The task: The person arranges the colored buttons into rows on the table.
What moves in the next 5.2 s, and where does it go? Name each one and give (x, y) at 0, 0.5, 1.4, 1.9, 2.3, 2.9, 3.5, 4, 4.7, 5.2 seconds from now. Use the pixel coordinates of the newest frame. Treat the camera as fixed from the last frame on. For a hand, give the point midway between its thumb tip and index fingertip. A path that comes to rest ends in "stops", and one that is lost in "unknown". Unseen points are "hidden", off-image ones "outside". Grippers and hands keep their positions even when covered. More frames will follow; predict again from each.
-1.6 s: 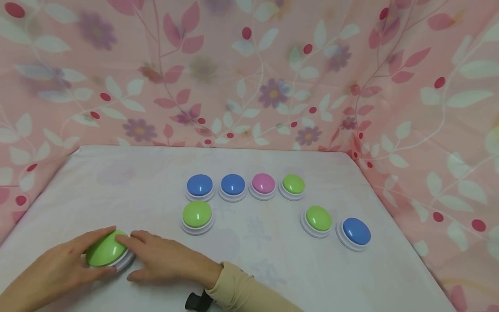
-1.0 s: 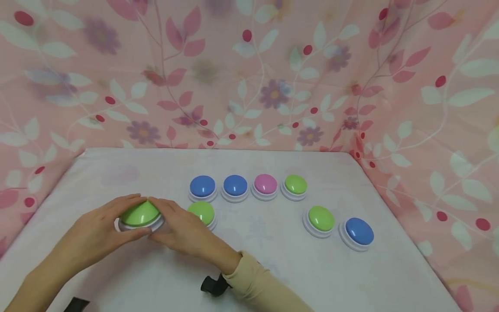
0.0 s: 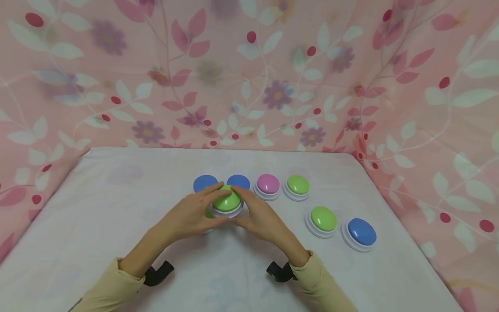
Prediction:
green button with white base: (227, 202) (244, 211) (241, 218) stops
left hand: (227, 208) (246, 216) (242, 218) (240, 218) (241, 218) (254, 210) (306, 216) (321, 231) (321, 232) (313, 228)
right hand: (229, 205) (247, 214) (244, 217) (244, 217) (244, 217) (272, 198) (320, 208) (322, 220) (321, 221) (315, 216)

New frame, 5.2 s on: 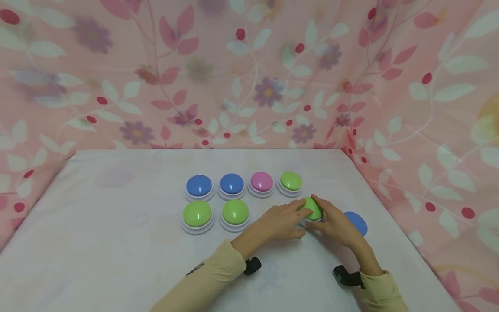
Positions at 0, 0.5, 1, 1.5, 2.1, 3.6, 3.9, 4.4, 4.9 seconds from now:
green button with white base: (310, 211) (286, 205) (269, 207) (267, 211) stops
left hand: (307, 223) (282, 219) (265, 221) (264, 221) (265, 220) (354, 246) (352, 245) (350, 239) (348, 238)
right hand: (308, 211) (283, 205) (266, 208) (266, 211) (267, 211) (355, 229) (354, 228) (351, 225) (349, 224)

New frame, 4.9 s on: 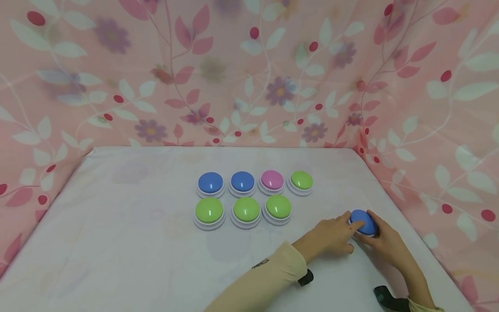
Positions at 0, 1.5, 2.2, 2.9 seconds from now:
blue button with white base: (362, 224) (318, 206) (310, 209) (310, 209)
left hand: (360, 238) (315, 219) (307, 220) (302, 217)
right hand: (361, 224) (317, 205) (310, 209) (310, 208)

